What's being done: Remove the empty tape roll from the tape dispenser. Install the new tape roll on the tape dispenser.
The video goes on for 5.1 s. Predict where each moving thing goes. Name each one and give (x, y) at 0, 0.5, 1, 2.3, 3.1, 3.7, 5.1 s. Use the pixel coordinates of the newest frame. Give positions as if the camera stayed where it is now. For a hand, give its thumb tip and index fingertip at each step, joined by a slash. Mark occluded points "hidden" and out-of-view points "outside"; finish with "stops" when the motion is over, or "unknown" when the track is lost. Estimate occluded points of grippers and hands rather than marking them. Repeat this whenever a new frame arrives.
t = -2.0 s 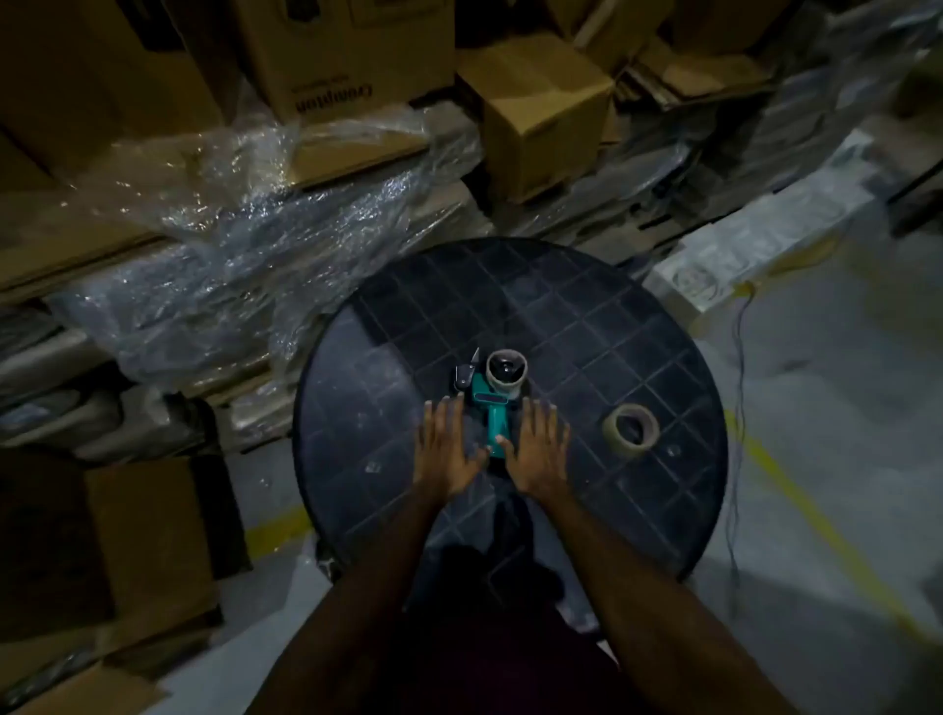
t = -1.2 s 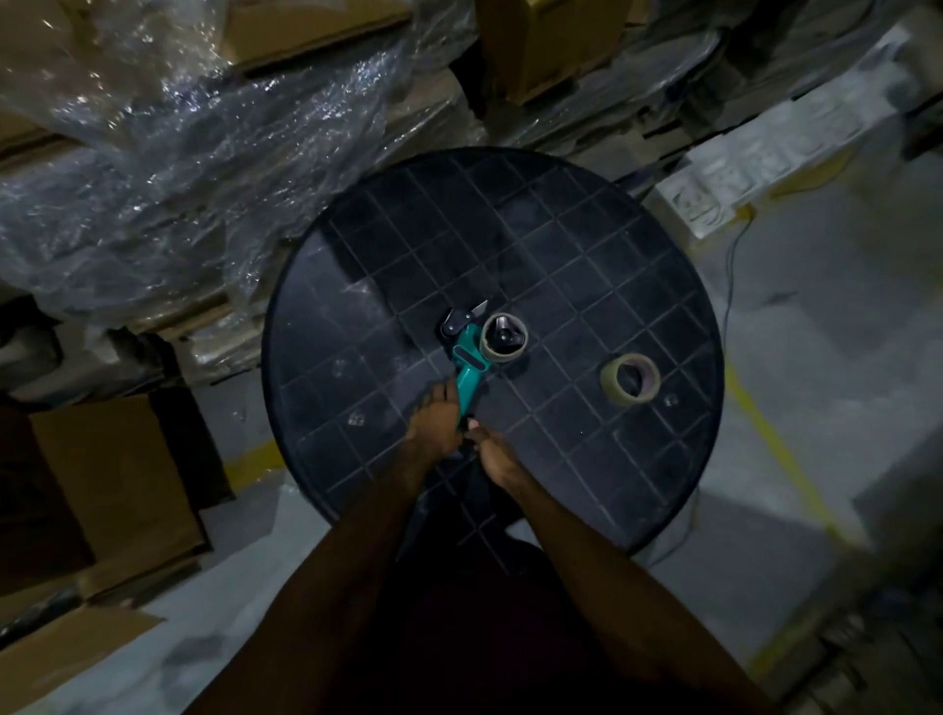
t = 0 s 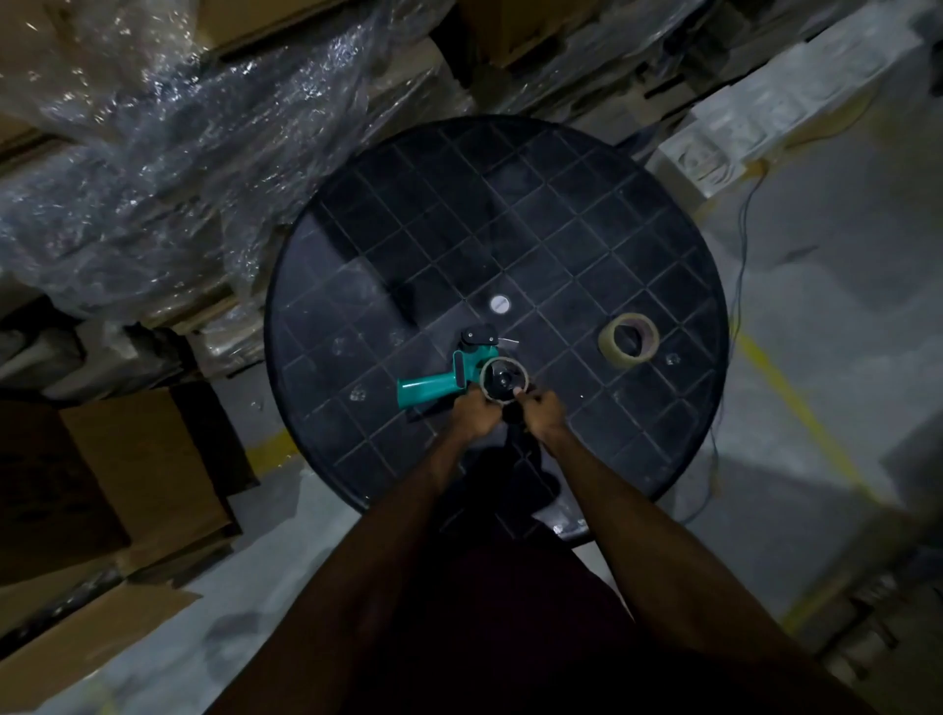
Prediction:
empty cardboard tape core: (502, 379) (503, 380) (499, 389) (501, 392) (383, 344) (336, 336) (342, 341)
left hand: (495, 404)/(485, 400) (493, 371)/(485, 389) (492, 380)/(476, 390) (489, 397)/(477, 396) (356, 355)/(363, 353) (321, 348)/(324, 353) (463, 400)/(454, 375)
right hand: (515, 391)/(519, 407) (508, 375)/(510, 383) (497, 387)/(505, 389) (518, 396)/(520, 387) (400, 351)/(399, 339) (349, 354)/(345, 341) (508, 392)/(509, 351)

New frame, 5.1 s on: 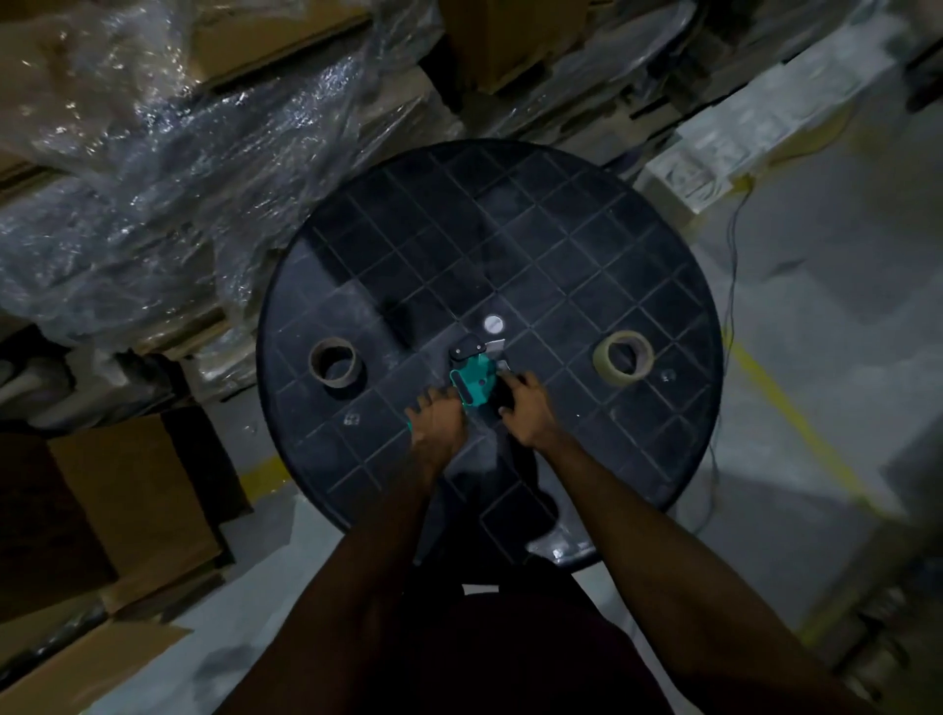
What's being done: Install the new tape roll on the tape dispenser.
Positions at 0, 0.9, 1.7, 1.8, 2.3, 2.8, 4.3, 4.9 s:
teal tape dispenser: (470, 382) (477, 377) (462, 380) (461, 383) (478, 363) stops
yellowish full tape roll: (623, 358) (610, 366) (517, 393) (516, 399) (509, 398) (509, 378) stops
left hand: (458, 422)/(448, 397) (533, 420)/(529, 397) (502, 415)/(513, 377) (499, 411)/(519, 380) (501, 392)/(502, 388) (499, 364)/(490, 373) (491, 365)/(489, 361) (489, 372)/(485, 369)
right hand: (503, 413)/(504, 372) (576, 396)/(599, 382) (536, 398)/(527, 364) (531, 396)/(520, 363) (535, 394)/(520, 380) (535, 371)/(544, 370) (527, 371)/(535, 375) (521, 373)/(534, 377)

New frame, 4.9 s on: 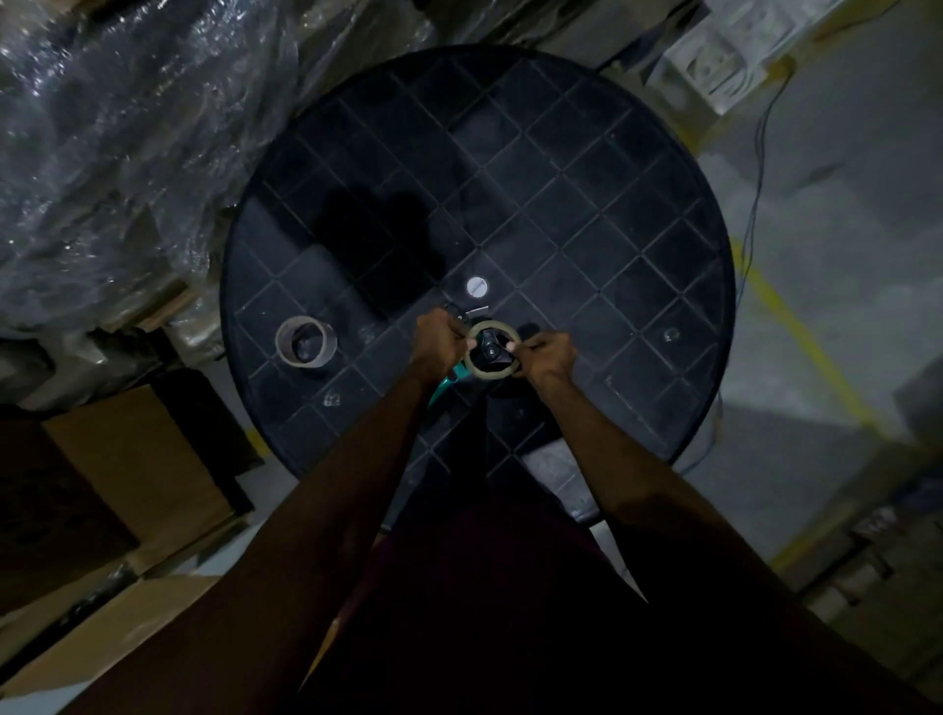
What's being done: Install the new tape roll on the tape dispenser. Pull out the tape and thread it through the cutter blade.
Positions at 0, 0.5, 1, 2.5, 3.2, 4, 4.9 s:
teal tape dispenser: (461, 364) (461, 364) (461, 364) (461, 364) (431, 364) (450, 413) (474, 423)
left hand: (472, 347)/(467, 344) (485, 370)/(477, 324) (482, 381)/(486, 312) (498, 387)/(469, 327) (492, 378)/(468, 329) (471, 425)/(468, 415) (443, 364)/(423, 356)
right hand: (506, 348)/(520, 353) (505, 351)/(509, 334) (503, 376)/(507, 355) (502, 351)/(501, 335) (504, 354)/(500, 335) (466, 392)/(491, 359) (489, 390)/(491, 354)

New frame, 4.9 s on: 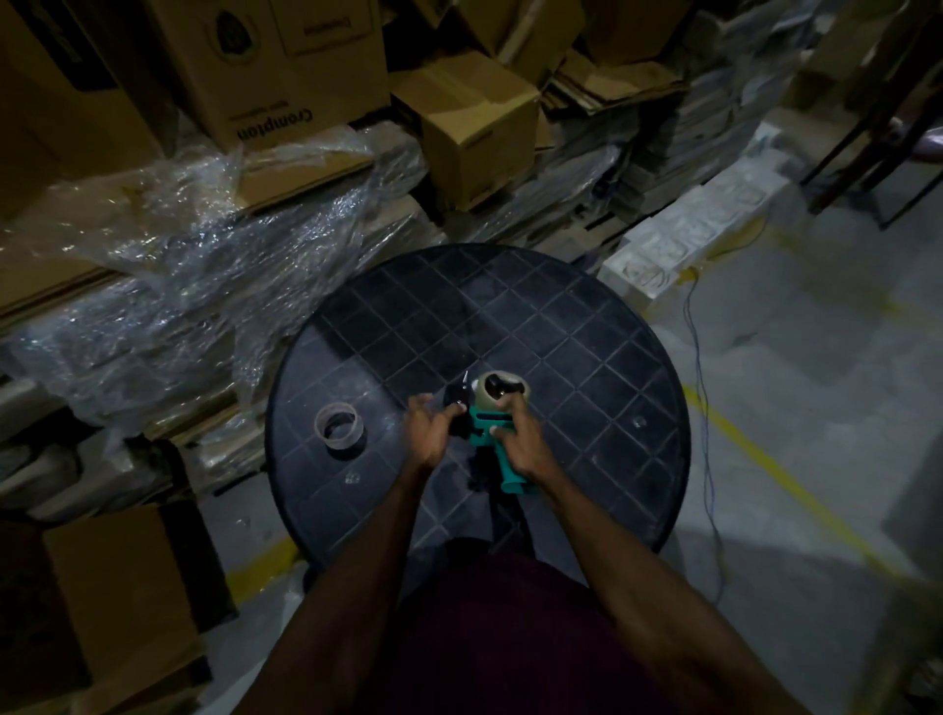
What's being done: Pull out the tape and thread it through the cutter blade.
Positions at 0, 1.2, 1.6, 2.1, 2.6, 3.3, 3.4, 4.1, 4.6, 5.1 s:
teal tape dispenser: (489, 425) (480, 446) (483, 453) (478, 457) (471, 462) (459, 479) (461, 478) (475, 466) (481, 465) (488, 470)
yellowish full tape roll: (501, 391) (489, 397) (488, 402) (483, 404) (469, 421) (460, 443) (463, 440) (477, 427) (485, 428) (497, 440)
left hand: (461, 406)/(444, 406) (468, 417)/(458, 407) (466, 431)/(454, 423) (456, 430)/(456, 426) (462, 440)/(442, 437) (459, 452)/(432, 464) (468, 450)/(434, 460) (457, 448)/(446, 452) (450, 448)/(438, 441) (458, 458)/(453, 461)
right hand: (496, 433)/(496, 404) (494, 458)/(488, 404) (495, 461)/(493, 420) (485, 458)/(490, 423) (465, 462)/(489, 411) (457, 488)/(478, 459) (461, 484)/(479, 458) (478, 467)/(495, 440) (484, 467)/(505, 437) (483, 475)/(505, 463)

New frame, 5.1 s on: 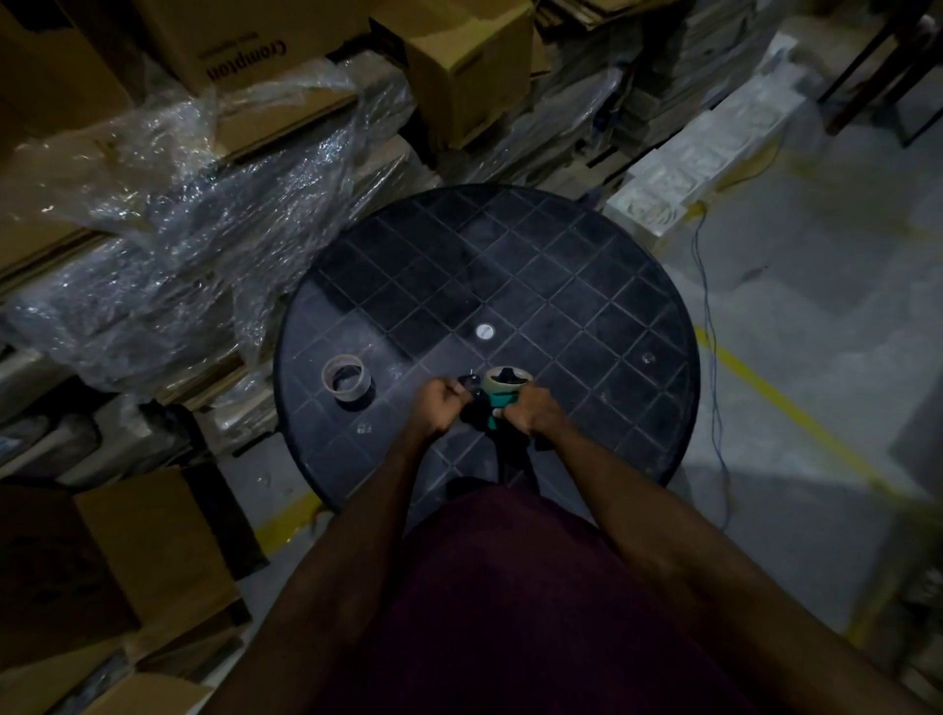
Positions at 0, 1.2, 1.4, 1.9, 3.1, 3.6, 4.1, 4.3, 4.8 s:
teal tape dispenser: (498, 401) (504, 399) (504, 398) (496, 402) (498, 399) (500, 330) (493, 334) (479, 327) (468, 330)
yellowish full tape roll: (505, 380) hidden hidden hidden hidden hidden (457, 324) (438, 315) (425, 298)
left hand: (467, 400)/(463, 402) (469, 395)/(466, 383) (478, 405)/(474, 386) (465, 391)/(467, 395) (412, 345)/(415, 353) (492, 371)/(509, 382) (492, 353)/(512, 367) (498, 340)/(512, 357) (479, 372)/(487, 368)
right hand: (493, 415)/(514, 403) (505, 396)/(519, 409) (502, 398)/(520, 407) (498, 403)/(516, 406) (499, 426)/(505, 429) (487, 361)/(482, 367) (487, 363)/(494, 358) (488, 365)/(487, 352) (514, 341)/(499, 361)

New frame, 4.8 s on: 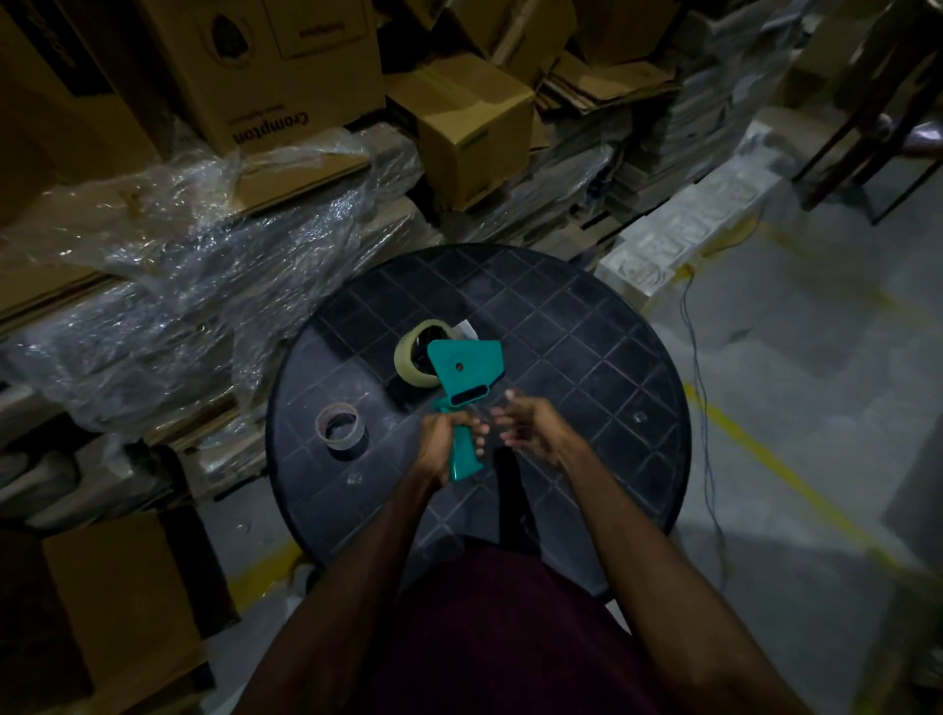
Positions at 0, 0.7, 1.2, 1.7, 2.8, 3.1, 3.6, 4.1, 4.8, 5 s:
teal tape dispenser: (464, 386) (516, 406) (553, 416) (582, 440) (589, 463) (589, 466) (597, 462) (582, 472) (599, 447) (581, 427)
yellowish full tape roll: (424, 354) (498, 362) (552, 373) (586, 408) (609, 443) (608, 445) (617, 441) (602, 450) (622, 424) (605, 398)
left hand: (474, 429)/(482, 425) (494, 448)/(504, 440) (519, 443)/(522, 442) (550, 459)/(541, 458) (575, 475)/(561, 468) (575, 475)/(562, 473) (582, 473)/(565, 451) (561, 479)/(545, 461) (574, 450)/(563, 443) (560, 433)/(551, 421)
right hand: (509, 398)/(493, 417) (557, 414)/(541, 414) (597, 416)/(598, 423) (634, 430)/(637, 440) (651, 445)/(661, 447) (652, 467)/(646, 446) (631, 491)/(627, 468) (628, 489)/(625, 451) (625, 473)/(625, 464) (627, 489)/(625, 452)

